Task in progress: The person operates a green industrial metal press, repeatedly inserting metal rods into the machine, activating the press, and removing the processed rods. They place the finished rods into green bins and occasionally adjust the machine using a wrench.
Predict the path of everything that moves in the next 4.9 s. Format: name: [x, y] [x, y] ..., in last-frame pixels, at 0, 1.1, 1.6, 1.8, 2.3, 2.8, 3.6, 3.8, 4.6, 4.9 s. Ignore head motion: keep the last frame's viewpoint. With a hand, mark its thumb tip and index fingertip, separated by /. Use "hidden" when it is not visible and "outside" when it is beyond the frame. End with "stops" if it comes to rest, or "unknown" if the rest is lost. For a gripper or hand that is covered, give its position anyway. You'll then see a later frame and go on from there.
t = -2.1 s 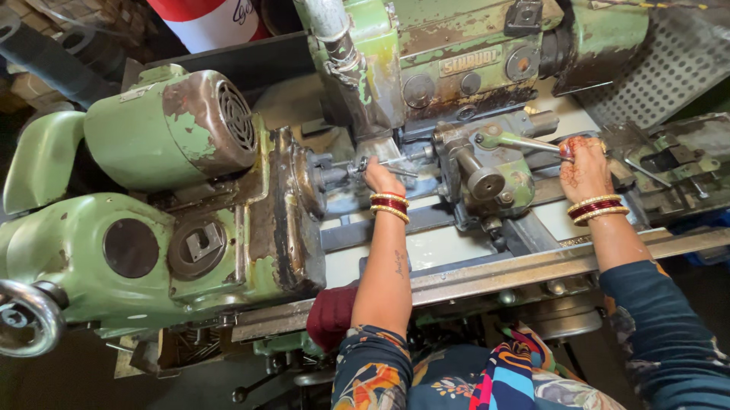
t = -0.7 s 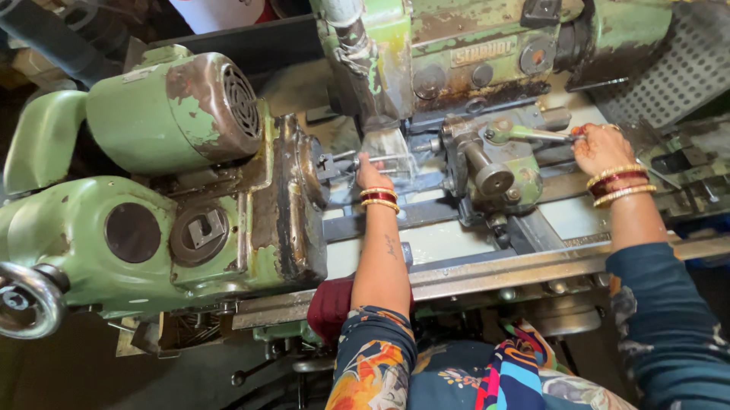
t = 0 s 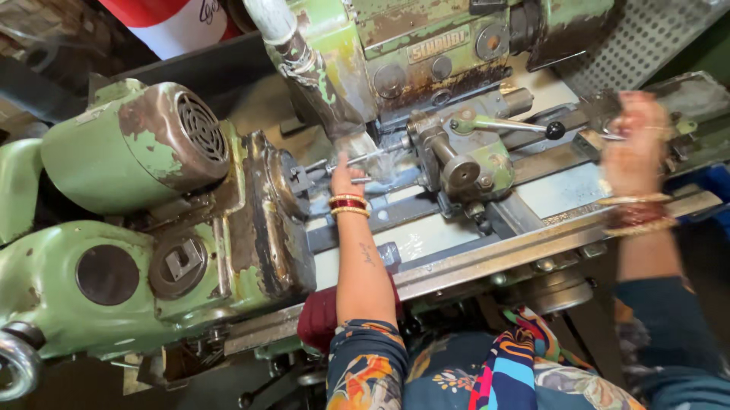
steel rod: [358, 180] outside outside outside outside outside outside outside hidden hidden
steel rod: [365, 157] [352, 171] hidden hidden hidden hidden hidden hidden hidden hidden
round metal clamp collar: hidden [238, 399] outside outside outside outside outside outside outside outside
small metal wrench key: [613, 137] hidden hidden hidden outside outside outside outside outside outside
left hand: [346, 151]/[349, 157] outside/[218, 405] outside outside outside outside outside outside outside outside
right hand: [630, 104]/[634, 97] [494, 335]/[485, 314] outside outside outside outside outside outside outside outside

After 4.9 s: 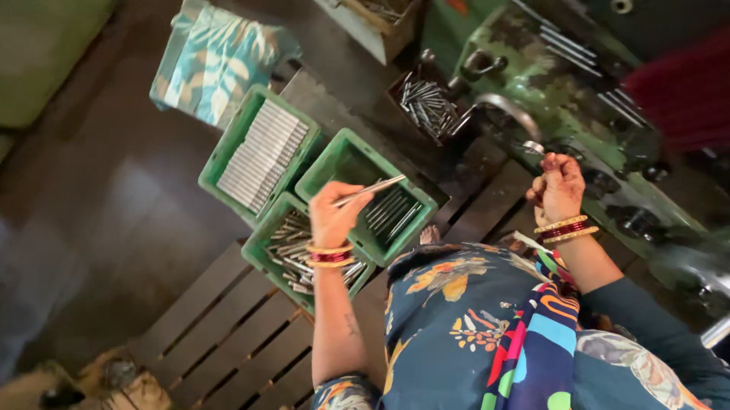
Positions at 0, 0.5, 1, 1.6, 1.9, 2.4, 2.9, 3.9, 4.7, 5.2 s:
steel rod: [370, 190] [438, 188] [489, 197] [463, 183] [464, 186] [406, 228] [430, 228] [430, 233] [640, 168] outside
round metal clamp collar: [533, 148] [508, 141] [503, 157] [481, 167] [488, 184] [407, 226] [430, 228] [430, 233] [640, 168] outside
small metal wrench key: [544, 158] [520, 153] [521, 161] [494, 170] hidden hidden hidden [613, 231] outside outside
left hand: [362, 195]/[357, 192] [444, 160]/[448, 151] [504, 169]/[501, 153] [510, 157]/[490, 161] [516, 173]/[494, 181] [424, 210]/[410, 222] [447, 216]/[426, 231] [452, 218]/[432, 234] [670, 161]/[639, 168] outside
right hand: [553, 156]/[552, 164] [533, 152]/[524, 162] [539, 162]/[535, 168] [499, 169]/[488, 173] [500, 176]/[493, 203] [589, 240]/[594, 236] [609, 285]/[611, 279] [604, 233]/[605, 230] outside outside

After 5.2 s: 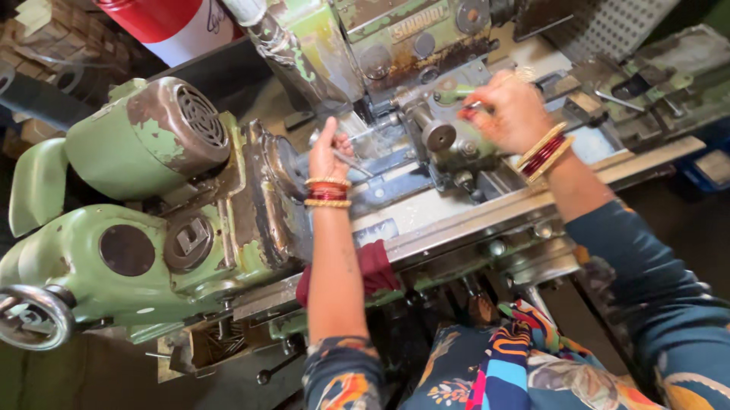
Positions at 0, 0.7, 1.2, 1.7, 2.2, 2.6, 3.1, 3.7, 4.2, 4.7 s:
steel lever with black ball knob: [470, 92] [485, 87] [485, 92] [485, 89] [484, 92] [483, 91] [483, 89] [488, 93] stops
steel rod: [367, 132] [367, 132] [367, 132] [367, 132] [367, 132] [367, 132] [367, 132] [364, 128] [363, 152] [360, 151]
steel rod: [348, 161] [365, 142] [364, 145] [365, 142] [364, 144] [365, 141] [363, 139] [365, 141] [360, 144] [357, 142]
round metal clamp collar: [317, 139] [335, 137] [335, 142] [337, 139] [336, 140] [336, 138] [337, 138] [339, 138] [332, 150] [330, 151]
left hand: [329, 122]/[334, 139] [345, 130]/[350, 138] [345, 133]/[347, 142] [345, 131]/[347, 137] [345, 132]/[346, 136] [345, 129]/[347, 138] [345, 127]/[347, 137] [344, 127]/[350, 135] [336, 136]/[344, 143] [330, 141]/[340, 140]
right hand: [473, 118]/[468, 109] [528, 104]/[519, 80] [527, 104]/[519, 83] [527, 106]/[520, 84] [524, 102]/[518, 87] [524, 102]/[517, 85] [520, 91]/[517, 84] [529, 92]/[520, 86] [526, 89]/[525, 78] [529, 88]/[526, 81]

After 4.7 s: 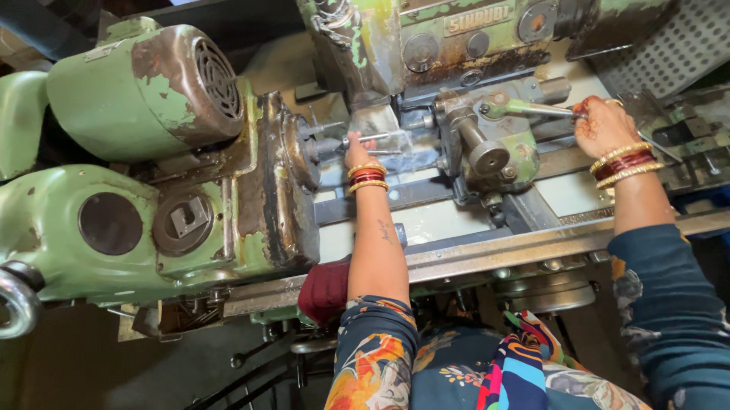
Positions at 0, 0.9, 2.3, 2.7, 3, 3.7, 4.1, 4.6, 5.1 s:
steel rod: [382, 153] [373, 161] outside outside outside outside outside outside hidden
round metal clamp collar: hidden hidden [322, 401] outside outside [359, 365] [339, 385] [345, 383] outside
small metal wrench key: hidden hidden [340, 382] outside outside [381, 357] [365, 372] [371, 367] [311, 406]
left hand: [347, 131]/[358, 132] [369, 128]/[370, 135] [334, 399]/[317, 395] outside outside outside outside outside outside

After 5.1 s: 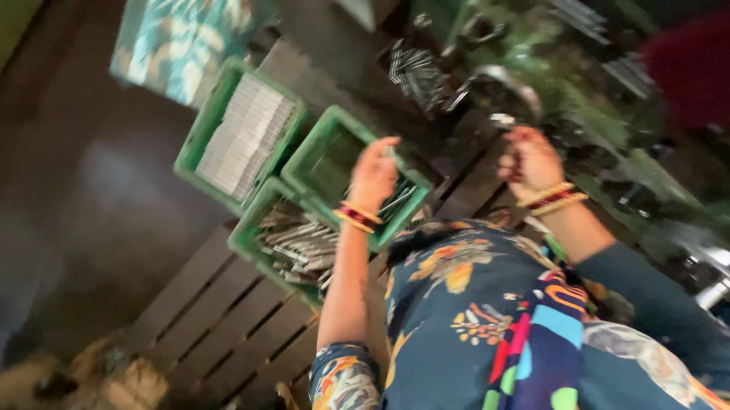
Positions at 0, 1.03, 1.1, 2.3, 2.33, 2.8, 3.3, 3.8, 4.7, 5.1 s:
steel rod: [388, 159] [442, 147] [443, 144] [374, 185] [374, 183] [367, 190] [393, 190] [415, 191] [403, 203] [407, 203]
round metal clamp collar: [502, 120] [474, 144] [472, 151] [374, 185] [374, 183] [367, 190] [393, 190] [415, 191] [403, 203] [407, 203]
small metal wrench key: [513, 131] hidden hidden [655, 162] [658, 160] [665, 185] [672, 179] [681, 204] [673, 208] [672, 206]
left hand: [383, 153]/[387, 140] [497, 135]/[482, 135] [497, 134]/[480, 143] [386, 161]/[373, 185] [386, 160]/[374, 184] [380, 166]/[368, 192] [408, 165]/[393, 187] [430, 171]/[412, 190] [420, 185]/[403, 201] [423, 184]/[405, 202]
right hand: [518, 143]/[521, 137] [487, 141]/[477, 158] [484, 147]/[471, 162] [672, 162]/[656, 167] [675, 160]/[659, 165] [682, 187]/[668, 191] [684, 181]/[674, 185] [690, 202]/[676, 205] [681, 209]/[670, 211] [686, 210]/[672, 212]

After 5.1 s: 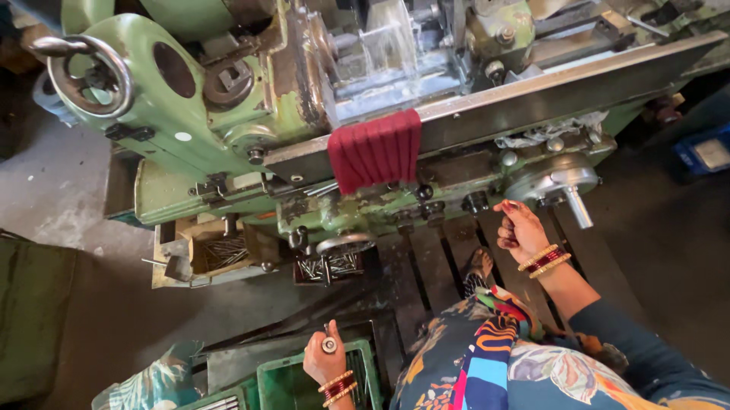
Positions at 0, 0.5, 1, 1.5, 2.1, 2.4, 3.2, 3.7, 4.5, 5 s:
steel lever with black ball knob: hidden outside outside outside [527, 2] [527, 2] [526, 2] [528, 1] [527, 3] [526, 16]
steel rod: [379, 31] [379, 31] [379, 31] [379, 31] [379, 31] [379, 31] [379, 31] [379, 31] [379, 31] [397, 34]
steel rod: [330, 345] [349, 310] [376, 62] [399, 73] [404, 54] [402, 50] [400, 53] [401, 52] [399, 53] [372, 53]
round metal clamp collar: [330, 345] [349, 310] [376, 62] [375, 60] [376, 46] [374, 44] [374, 46] [374, 46] [373, 47] [367, 52]
small metal wrench key: [497, 207] [493, 200] [504, 9] hidden hidden hidden hidden hidden hidden hidden
left hand: [332, 322]/[328, 345] [359, 288]/[351, 311] [400, 47]/[389, 71] [387, 54]/[389, 71] [385, 37]/[388, 51] [383, 34]/[387, 48] [382, 37]/[386, 45] [383, 37]/[387, 45] [381, 37]/[387, 50] [374, 40]/[379, 46]
right hand: [506, 204]/[502, 210] [498, 202]/[493, 204] [502, 19]/[500, 13] outside [570, 15]/outside [569, 16]/outside [569, 17]/outside [569, 16]/outside [572, 12]/outside [564, 20]/[566, 16]

